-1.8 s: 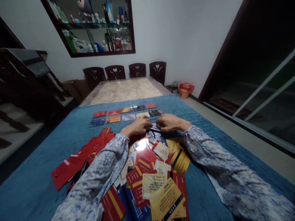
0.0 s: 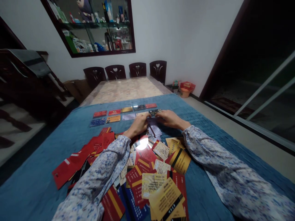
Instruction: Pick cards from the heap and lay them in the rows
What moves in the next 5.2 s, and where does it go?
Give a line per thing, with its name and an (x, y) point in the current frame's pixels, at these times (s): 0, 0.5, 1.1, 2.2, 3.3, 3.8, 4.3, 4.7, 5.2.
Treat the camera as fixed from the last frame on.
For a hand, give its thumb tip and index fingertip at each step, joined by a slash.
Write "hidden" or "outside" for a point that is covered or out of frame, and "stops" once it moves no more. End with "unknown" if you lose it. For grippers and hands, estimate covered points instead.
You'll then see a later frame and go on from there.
lavender card: (153, 122) (152, 120) (150, 119) (151, 119) (127, 116) stops
left hand: (146, 122)/(151, 118) (143, 120)/(148, 117) (143, 120)/(146, 116) (144, 124)/(144, 118) (122, 122)/(124, 118) stops
right hand: (158, 120)/(155, 118) (158, 121)/(155, 115) (158, 122)/(153, 113) (158, 123)/(154, 117) (135, 119)/(134, 116) stops

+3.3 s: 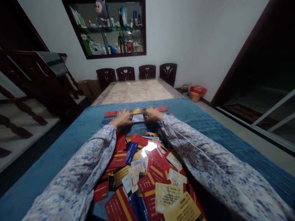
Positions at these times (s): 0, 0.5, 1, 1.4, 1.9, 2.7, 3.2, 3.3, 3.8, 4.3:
left hand: (132, 123)/(133, 119) (132, 123)/(132, 121) (132, 123)/(132, 121) (132, 124)/(132, 122) (132, 123)/(132, 121) (145, 125)/(147, 123) (157, 131)/(159, 131) (159, 132)/(160, 132) stops
right hand: (146, 122)/(144, 118) (146, 123)/(145, 121) (146, 122)/(145, 120) (146, 122)/(144, 119) (145, 122)/(145, 119) (160, 119)/(159, 121) (170, 128)/(166, 127) (170, 129)/(165, 127) (169, 130)/(166, 128) (164, 139)/(168, 134)

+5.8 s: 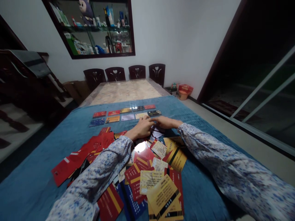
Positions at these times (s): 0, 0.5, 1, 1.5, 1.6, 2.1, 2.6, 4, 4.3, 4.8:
lavender card: (156, 129) (157, 130) (157, 131) (158, 129) (158, 126) (157, 123) (157, 123) (157, 123) (153, 121) (142, 120)
left hand: (151, 129)/(154, 128) (150, 131)/(152, 132) (150, 131)/(151, 134) (150, 128)/(153, 130) (150, 126)/(153, 129) (150, 124)/(155, 120) (150, 126)/(153, 120) (151, 128)/(151, 123) (147, 127)/(148, 122) (136, 125)/(137, 121)

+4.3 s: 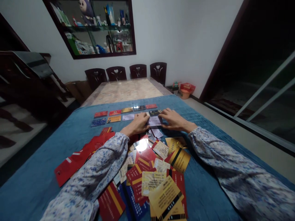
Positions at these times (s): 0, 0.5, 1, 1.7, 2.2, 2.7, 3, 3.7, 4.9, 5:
lavender card: (154, 121) (143, 119) (133, 116) (127, 116) stops
left hand: (149, 126)/(149, 122) (137, 125)/(138, 121) (127, 122)/(129, 119) (123, 122)/(124, 119) (122, 122)/(123, 121) (123, 123)/(123, 121) (123, 123)/(123, 122) (124, 121)/(125, 118) (148, 129)/(149, 131) (148, 129)/(148, 131)
right hand: (162, 125)/(158, 119) (150, 123)/(148, 118) (140, 120)/(139, 117) (135, 120)/(134, 117) (136, 120)/(135, 118) (137, 119)/(136, 118) (136, 119)/(136, 118) (138, 116)/(136, 113) (155, 131)/(160, 131) (154, 131)/(159, 131)

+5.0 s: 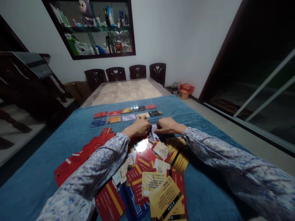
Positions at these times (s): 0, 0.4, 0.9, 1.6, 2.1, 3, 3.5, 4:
lavender card: (154, 130) (154, 130) (154, 128) (155, 129) (155, 128) (160, 122) stops
left hand: (148, 129)/(148, 132) (149, 130)/(149, 131) (148, 131)/(150, 131) (149, 131)/(150, 132) (150, 131)/(151, 131) (151, 125)/(154, 126) (149, 125)/(156, 120) (150, 126)/(155, 121)
right hand: (154, 132)/(159, 131) (154, 131)/(157, 130) (153, 132)/(156, 127) (156, 136)/(156, 127) (155, 133)/(156, 129) (166, 122)/(160, 117) (165, 122)/(160, 120) (164, 126)/(159, 119)

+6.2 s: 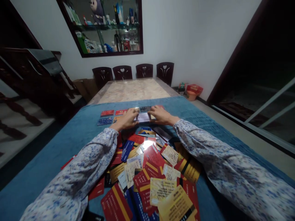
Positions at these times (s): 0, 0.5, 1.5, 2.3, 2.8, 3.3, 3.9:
lavender card: (143, 117) (136, 116) stops
left hand: (137, 122)/(139, 118) (131, 121)/(132, 117) (129, 122)/(130, 121) (130, 121)/(131, 120) (136, 121)/(139, 119) (150, 127)/(153, 126) (157, 131)/(157, 133)
right hand: (150, 122)/(148, 116) (143, 120)/(141, 116) (142, 121)/(141, 118) (142, 121)/(141, 118) (148, 118)/(146, 115) (162, 125)/(162, 124) (169, 141)/(165, 134)

